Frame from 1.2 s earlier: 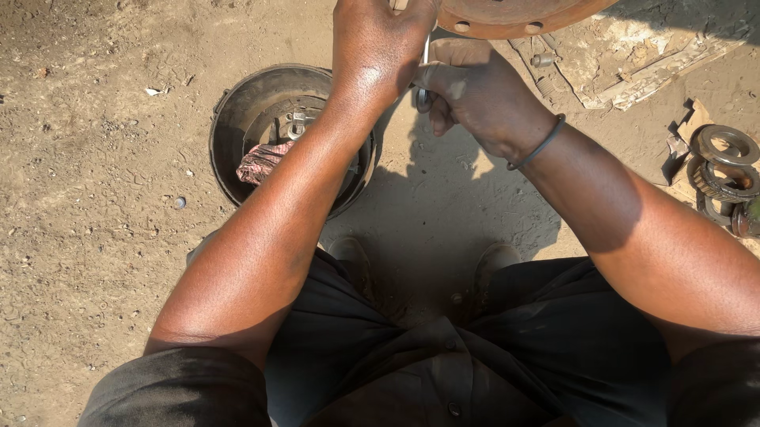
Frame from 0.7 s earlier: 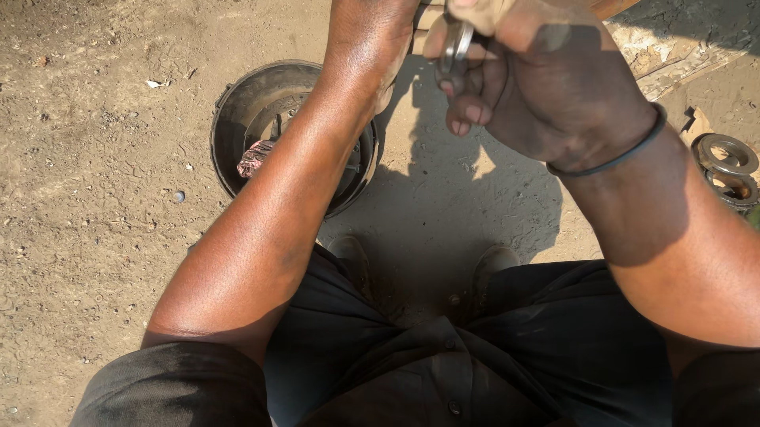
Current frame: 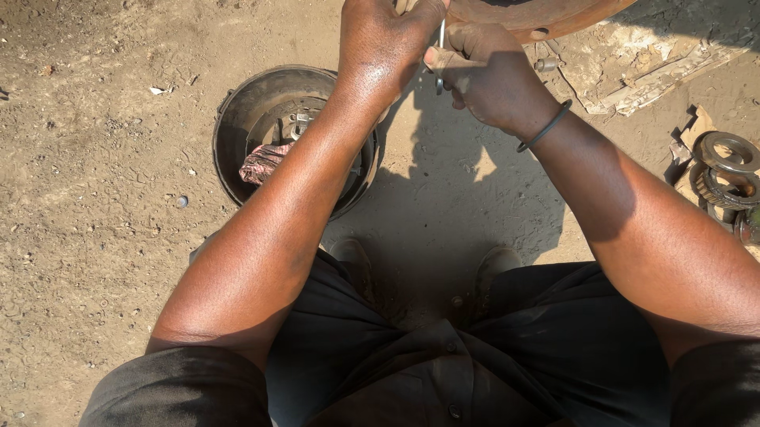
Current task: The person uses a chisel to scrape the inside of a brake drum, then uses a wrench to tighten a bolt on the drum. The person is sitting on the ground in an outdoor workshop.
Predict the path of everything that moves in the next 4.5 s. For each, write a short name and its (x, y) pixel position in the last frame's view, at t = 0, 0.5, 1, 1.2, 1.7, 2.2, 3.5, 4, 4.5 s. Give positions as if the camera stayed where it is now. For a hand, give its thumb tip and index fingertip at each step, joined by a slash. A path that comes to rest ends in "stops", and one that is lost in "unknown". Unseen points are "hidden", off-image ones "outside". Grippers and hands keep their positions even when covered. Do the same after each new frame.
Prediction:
silver open-ended wrench: (442, 42) (430, 52) outside outside (418, 3) (418, 6) (410, 9) (426, 12) (425, 11)
left hand: (440, 0)/outside outside/(421, 9) outside outside (348, 6)/outside (326, 20)/outside (346, 18)/outside (358, 9)/outside (347, 9)/(443, 1)
right hand: (422, 62)/(437, 76) (419, 69)/(415, 79) (465, 24)/(457, 17) (446, 17)/outside (437, 34)/outside (435, 40)/(457, 10) (417, 37)/(434, 6) (431, 45)/(452, 10) (437, 44)/(462, 18)

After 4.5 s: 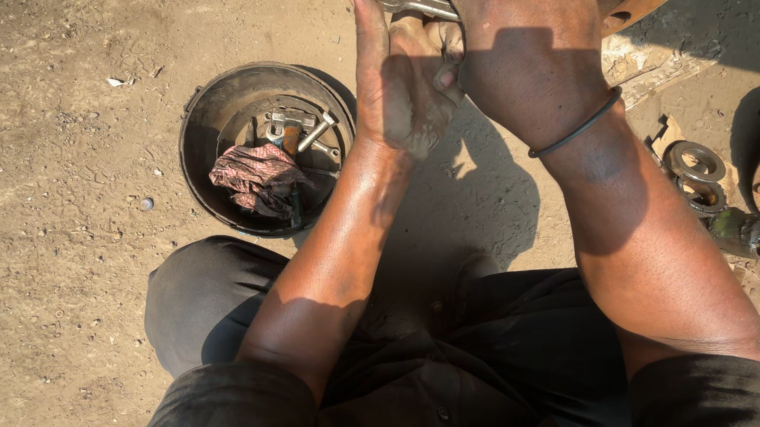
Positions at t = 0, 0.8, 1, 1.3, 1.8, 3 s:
left hand: (354, 5)/(459, 1) (369, 29)/outside (355, 18)/outside (365, 15)/outside (377, 15)/outside (379, 10)/outside
right hand: (448, 47)/(478, 20) (459, 31)/(472, 4) (456, 41)/(476, 9) (450, 50)/(477, 22) (466, 25)/(480, 9) (474, 19)/outside

